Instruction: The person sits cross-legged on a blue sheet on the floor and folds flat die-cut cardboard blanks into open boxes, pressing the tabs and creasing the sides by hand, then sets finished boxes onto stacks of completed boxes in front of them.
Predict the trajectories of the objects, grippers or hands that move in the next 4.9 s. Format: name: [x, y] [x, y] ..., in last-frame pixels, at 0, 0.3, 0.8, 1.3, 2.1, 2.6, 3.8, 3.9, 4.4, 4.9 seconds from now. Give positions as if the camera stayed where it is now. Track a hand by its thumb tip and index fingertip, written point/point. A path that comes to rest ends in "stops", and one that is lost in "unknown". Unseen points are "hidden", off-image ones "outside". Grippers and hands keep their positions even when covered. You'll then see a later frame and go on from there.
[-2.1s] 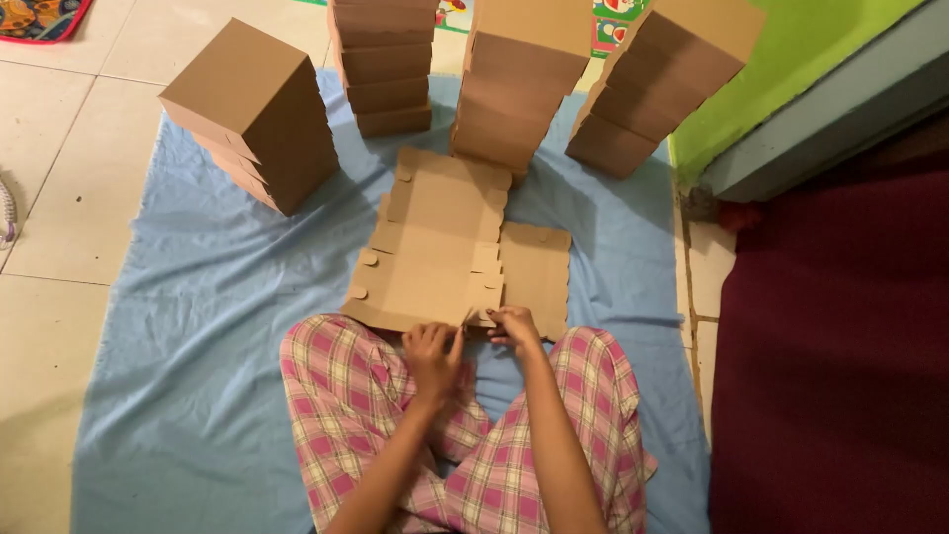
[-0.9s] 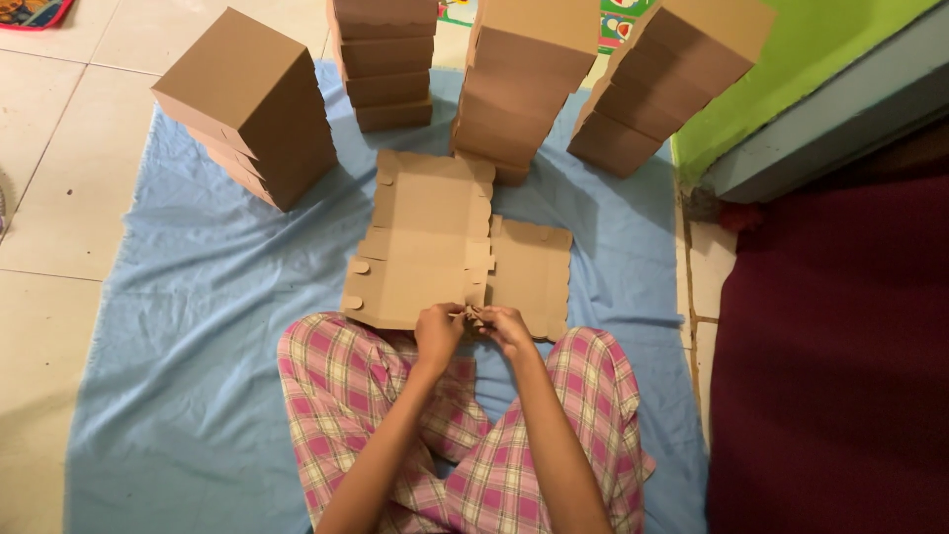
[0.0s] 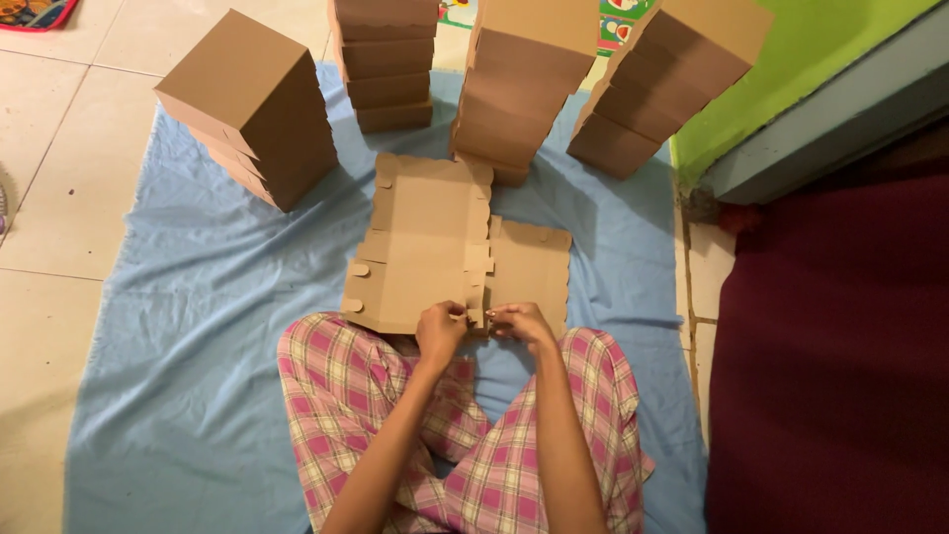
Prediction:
brown die-cut cardboard box with scalloped lid: [423, 246] [424, 246] [423, 245] [422, 245] [423, 246] [422, 247] [471, 256] [469, 254] [472, 260] [483, 261]
left hand: [463, 319]/[462, 313] [462, 320]/[461, 313] [460, 321]/[462, 313] [461, 321]/[460, 311] [462, 325]/[457, 307] [462, 324]/[461, 307] [415, 307]/[423, 299] [416, 308]/[424, 297] [412, 318]/[426, 305] [434, 334]/[435, 297]
right hand: [493, 315]/[493, 310] [487, 315]/[488, 311] [485, 315]/[484, 314] [478, 315]/[477, 312] [471, 314]/[471, 312] [464, 315]/[466, 313] [531, 297]/[532, 298] [530, 290]/[551, 281] [440, 324]/[447, 329] [470, 319]/[471, 325]

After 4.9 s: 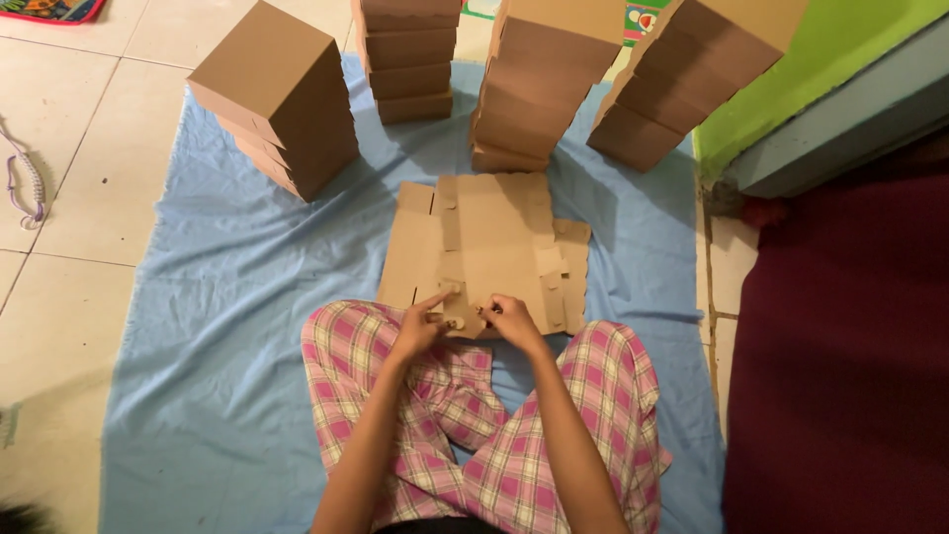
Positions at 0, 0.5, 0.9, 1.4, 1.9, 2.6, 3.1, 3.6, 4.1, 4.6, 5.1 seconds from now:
left hand: [448, 328]/[449, 292] [449, 320]/[443, 294] [451, 318]/[446, 301] [450, 319]/[447, 305] [447, 316]/[442, 304] [445, 314]/[443, 304] [449, 319]/[447, 313] [462, 321]/[454, 315] [451, 318]/[445, 290] [437, 309]/[442, 287] [440, 305]/[430, 277]
right hand: [483, 314]/[485, 320] [470, 314]/[472, 316] [463, 311]/[472, 306] [462, 309]/[475, 304] [459, 311]/[469, 304] [471, 317]/[464, 306] [470, 314]/[464, 308] [465, 312]/[461, 304] [551, 277]/[572, 268] [527, 282]/[560, 281] [508, 309]/[530, 280]

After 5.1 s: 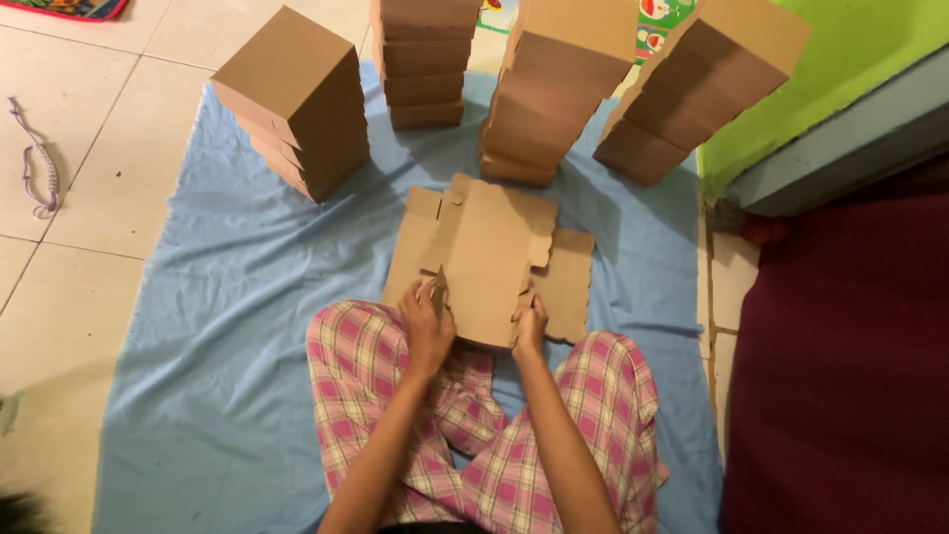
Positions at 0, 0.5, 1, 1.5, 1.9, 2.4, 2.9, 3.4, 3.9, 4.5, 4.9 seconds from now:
left hand: [446, 311]/[438, 283] [524, 274]/[507, 256] [504, 274]/[509, 258] [508, 283]/[506, 282] [506, 303]/[504, 292] [495, 310]/[504, 301] [499, 313]/[505, 303] stops
right hand: [512, 317]/[535, 290] [517, 302]/[512, 291] [509, 320]/[508, 290] [514, 318]/[527, 300] [515, 302]/[524, 301] [512, 300]/[516, 303] stops

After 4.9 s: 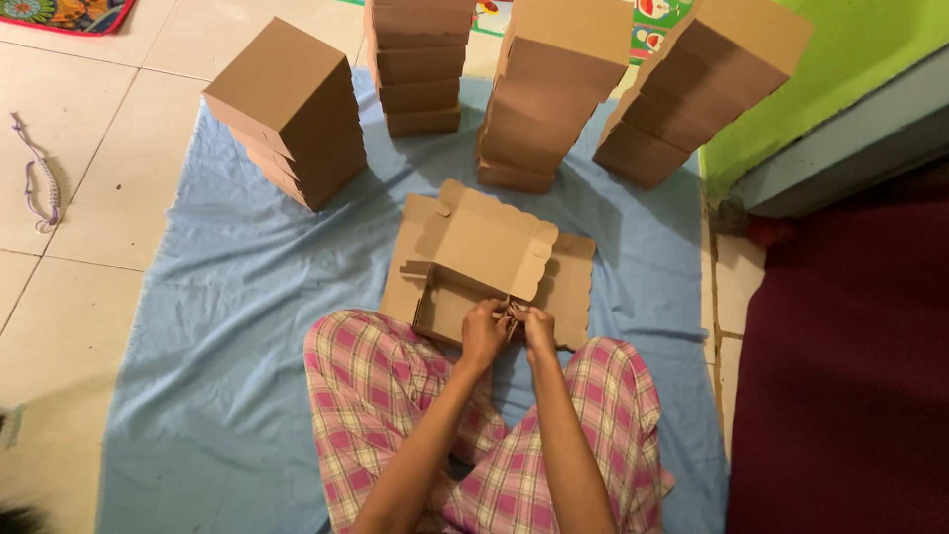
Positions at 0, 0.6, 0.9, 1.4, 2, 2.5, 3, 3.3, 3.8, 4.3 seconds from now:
left hand: [505, 321]/[505, 307] [506, 321]/[505, 309] [505, 322]/[504, 308] [504, 322]/[503, 309] [500, 318]/[501, 299] [494, 312]/[506, 299] [500, 313]/[509, 305] [458, 293]/[461, 282] [449, 309]/[422, 279] [435, 296]/[418, 285]

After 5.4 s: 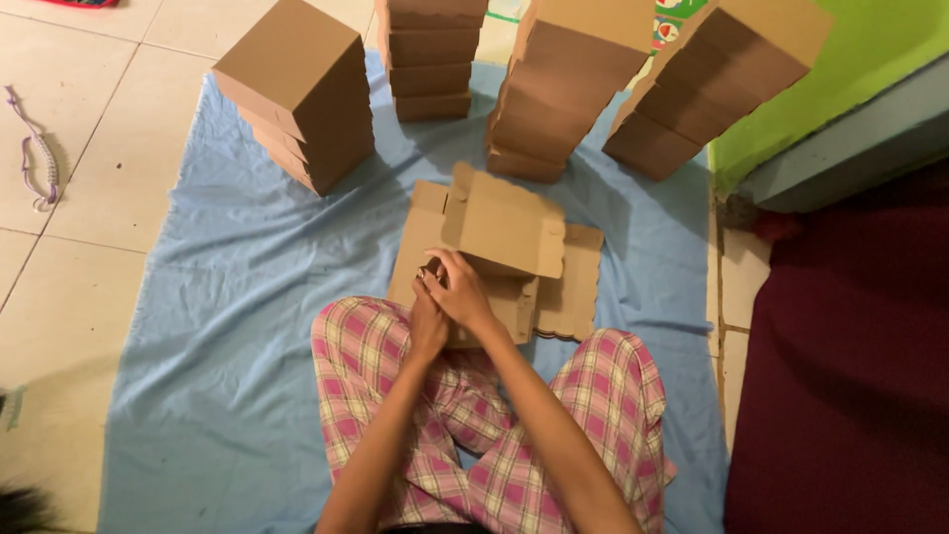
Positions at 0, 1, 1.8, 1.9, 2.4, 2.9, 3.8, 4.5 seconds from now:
brown die-cut cardboard box with scalloped lid: [489, 258] [506, 274] [511, 278] [514, 281] [511, 277] [502, 280] [503, 280] [503, 289]
left hand: [454, 295]/[433, 282] [459, 301]/[452, 297] [468, 305]/[462, 305] [468, 306]/[460, 307] [466, 308]/[462, 307] [463, 312]/[460, 306] [476, 298]/[454, 289] [450, 302]/[453, 260]
right hand: [421, 278]/[423, 251] [484, 281]/[483, 292] [481, 303]/[482, 299] [480, 305]/[481, 300] [479, 304]/[478, 301] [472, 305]/[471, 296] [473, 306]/[473, 300] [562, 276]/[573, 265]

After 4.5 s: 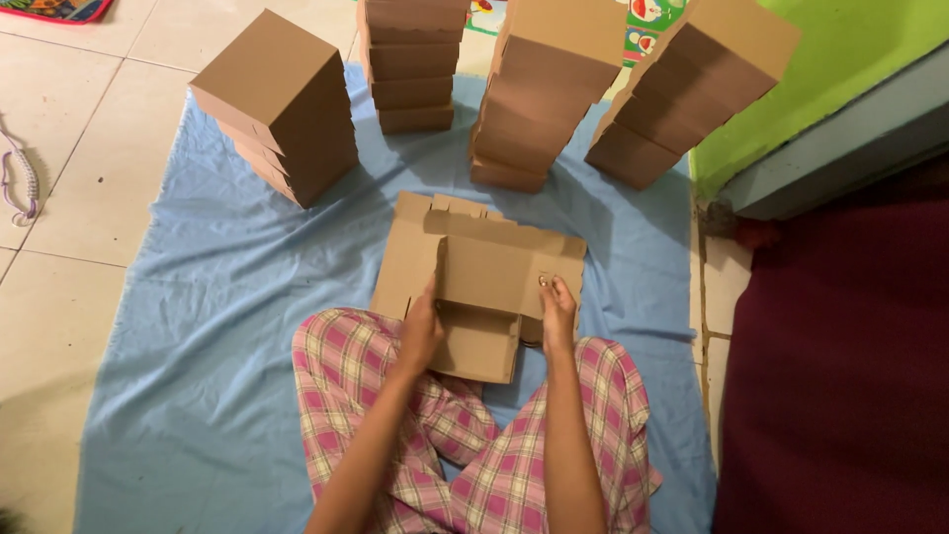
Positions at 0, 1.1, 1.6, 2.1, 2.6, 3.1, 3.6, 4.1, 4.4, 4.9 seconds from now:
brown die-cut cardboard box with scalloped lid: [486, 301] [457, 297] [459, 302] [459, 303] [457, 300] [459, 299] [456, 299] [459, 307] [458, 308] [485, 311]
left hand: [433, 315]/[435, 273] [523, 276]/[506, 285] [516, 296]/[511, 308] [525, 300]/[519, 301] [530, 302]/[520, 302] [532, 301]/[520, 302] [530, 293]/[519, 288] [526, 295]/[527, 297] [517, 301]/[519, 287] [436, 288]/[425, 261]
right hand: [544, 287]/[556, 275] [522, 299]/[522, 297] [539, 289]/[540, 284] [534, 297]/[532, 295] [536, 300]/[536, 305] [533, 302]/[535, 307] [542, 295]/[539, 295] [529, 297]/[532, 296] [516, 290]/[530, 284] [542, 288]/[562, 277]

